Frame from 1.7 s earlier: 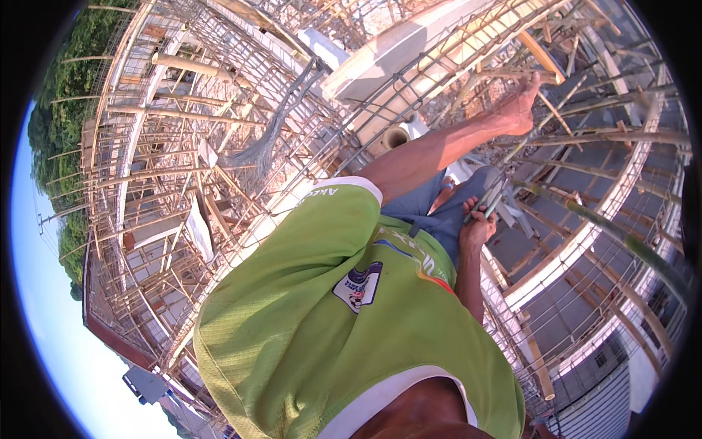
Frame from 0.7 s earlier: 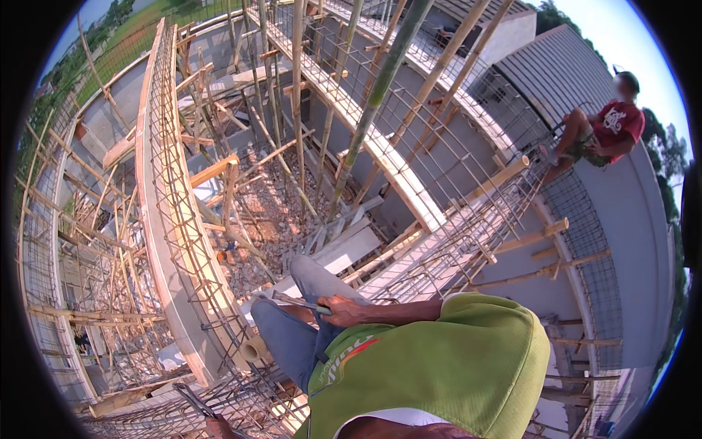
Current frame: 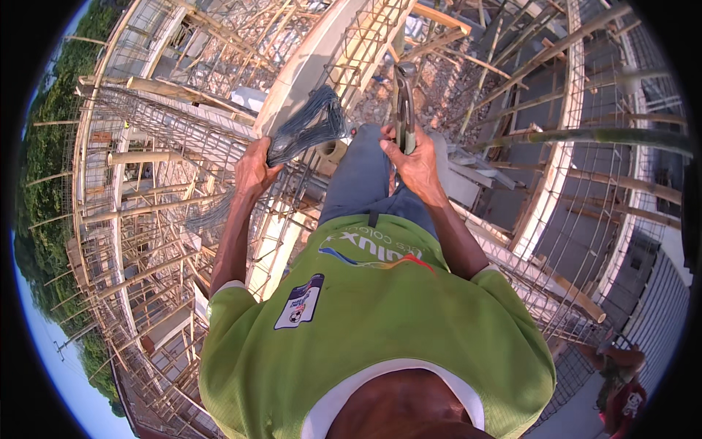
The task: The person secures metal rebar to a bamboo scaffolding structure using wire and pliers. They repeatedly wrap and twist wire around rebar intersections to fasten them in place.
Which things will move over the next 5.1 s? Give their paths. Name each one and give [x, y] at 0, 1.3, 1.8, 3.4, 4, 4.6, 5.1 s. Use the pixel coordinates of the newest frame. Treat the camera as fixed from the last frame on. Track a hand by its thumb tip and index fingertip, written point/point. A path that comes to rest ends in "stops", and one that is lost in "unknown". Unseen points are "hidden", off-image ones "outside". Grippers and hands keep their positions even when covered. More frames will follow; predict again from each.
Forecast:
green-handled pliers: [405, 110] [421, 143] [565, 167] [406, 157] [453, 177] [408, 191] [407, 198]
bundle of grey tie wire: [274, 151] [311, 164] [221, 173] [222, 158] stops
thin strand of tie wire: hidden hidden hidden hidden [294, 97] [324, 76] [338, 64]
left hand: [281, 162]/[269, 141] [319, 173]/[311, 153] [232, 170]/[220, 157] [287, 110]/[307, 99] [291, 103]/[312, 87] [345, 72]/[371, 66] [361, 82]/[374, 79]
right hand: [384, 143]/[391, 134] [395, 150]/[403, 143] [570, 161]/[572, 156] [390, 184]/[383, 157] [463, 158]/[441, 160] [398, 182]/[396, 197] [398, 198]/[396, 212]

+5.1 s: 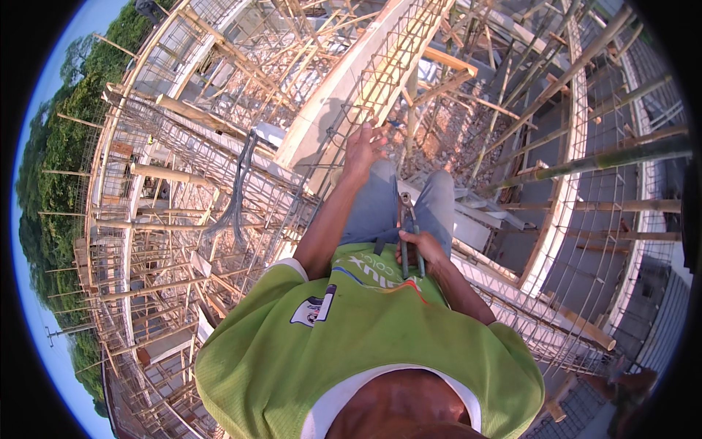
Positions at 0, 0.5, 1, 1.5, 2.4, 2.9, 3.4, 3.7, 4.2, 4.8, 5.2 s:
green-handled pliers: [409, 233] [404, 236] [404, 235] [418, 229] [432, 214] [427, 229] [415, 205] [399, 185] [361, 159] [386, 154] [380, 159]
thin strand of tie wire: [346, 106] [366, 114] [350, 103] [294, 118] [315, 166] [320, 163] stops
left hand: [365, 123]/[378, 121] [380, 129]/[392, 130] [352, 107]/[368, 112] [271, 121]/[277, 117] [319, 163]/[317, 171] [329, 167]/[331, 174] [325, 168]/[330, 172] [322, 168]/[327, 171] [327, 168]/[333, 172] [328, 170]/[332, 173] [326, 171]/[328, 176]
right hand: [401, 232]/[399, 246] [395, 234]/[394, 248] [394, 237]/[395, 250] [418, 222]/[411, 232] [422, 205]/[419, 208] [417, 227]/[414, 231] [407, 202]/[406, 208] [390, 179]/[393, 183] [370, 168]/[372, 166] [391, 166]/[396, 167] [386, 166]/[391, 168]

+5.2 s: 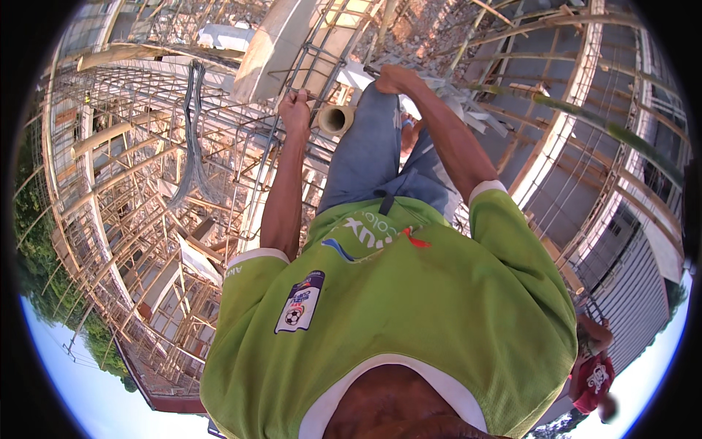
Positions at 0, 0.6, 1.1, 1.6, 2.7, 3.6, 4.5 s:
green-handled pliers: [374, 72] [371, 71] [354, 70] [349, 72] hidden [400, 94] [409, 104]
right hand: [384, 83]/[387, 82] [383, 86]/[385, 83] [371, 88]/[369, 82] [363, 90]/[362, 83] [347, 89]/[356, 87] [402, 103]/[396, 98] [402, 119]/[402, 113]

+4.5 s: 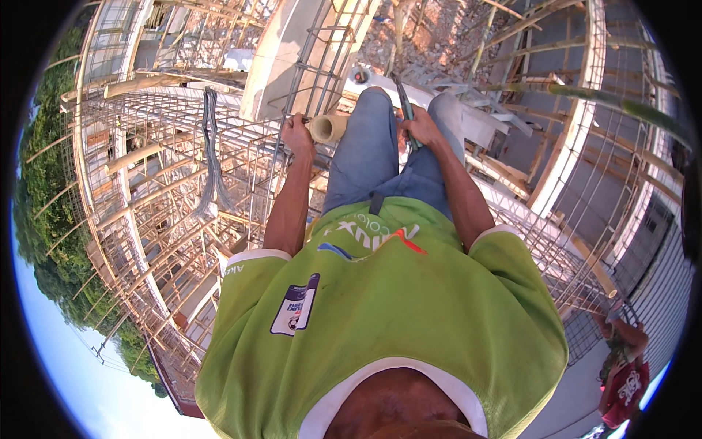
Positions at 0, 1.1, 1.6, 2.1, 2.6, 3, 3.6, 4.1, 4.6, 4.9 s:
green-handled pliers: [405, 108] [509, 207] [497, 261] [496, 265] hidden hidden hidden hidden hidden hidden
thin strand of tie wire: [294, 108] hidden hidden [281, 150] [345, 80] [338, 96] stops
left hand: [298, 114]/[301, 119] [274, 169]/[285, 165] [277, 160]/[287, 159] [273, 152]/[288, 154] [306, 98]/[314, 105] [305, 103]/[312, 106] [303, 108]/[312, 110] stops
right hand: [402, 123]/[402, 118] [491, 223]/[506, 223] [484, 262]/[494, 273] [512, 233]/[529, 229] [381, 80]/[379, 77] [357, 99]/[346, 94] [348, 110]/[346, 104] [349, 105]/[346, 100] stops

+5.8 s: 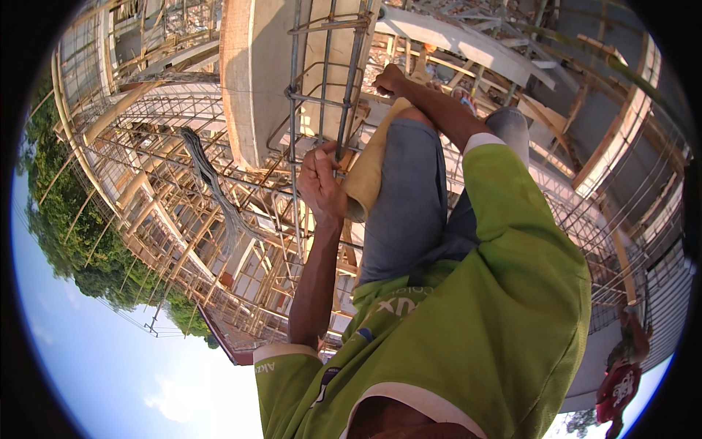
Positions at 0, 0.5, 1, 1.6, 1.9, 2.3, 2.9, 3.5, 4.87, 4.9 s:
left hand: [319, 153]/[335, 154] [319, 150]/[338, 162] [323, 148]/[338, 144] [325, 143]/[343, 154] [322, 144]/[342, 152] [319, 146]/[334, 136] [321, 151]/[340, 152] [320, 151]/[332, 139] [325, 158]/[340, 162] [324, 156]/[340, 160]
right hand: [372, 85]/[377, 88] [375, 98]/[363, 88] [378, 105]/[374, 96] [383, 110]/[358, 103] [381, 107]/[360, 103] [385, 81]/[377, 69] [381, 88]/[380, 84] [378, 78]/[378, 86] [381, 83]/[381, 82] [381, 83]/[382, 83]

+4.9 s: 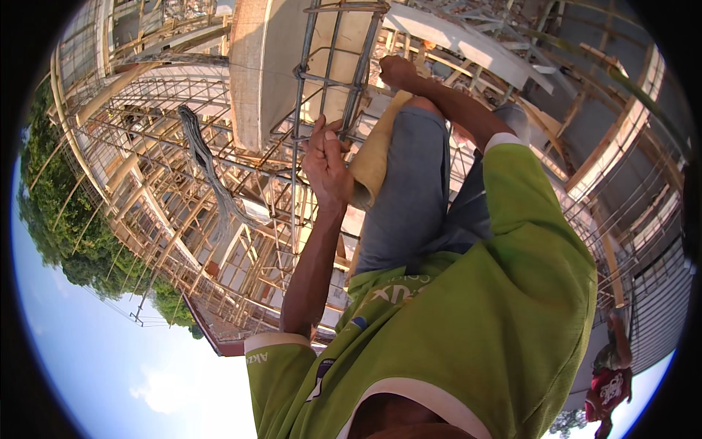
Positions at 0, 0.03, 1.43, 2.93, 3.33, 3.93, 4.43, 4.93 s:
left hand: [330, 137]/[344, 142] [329, 134]/[344, 140] [329, 129]/[345, 136] [328, 133]/[342, 134] [328, 132]/[341, 125] [328, 132]/[342, 133] [326, 130]/[341, 128] [328, 131]/[340, 125]
right hand: [385, 71]/[385, 69] [385, 70]/[386, 71] [392, 80]/[385, 77] [372, 73]/[375, 69] [376, 84]/[373, 81] [370, 75]/[374, 77] [380, 70]/[378, 67] [377, 60]/[377, 54]

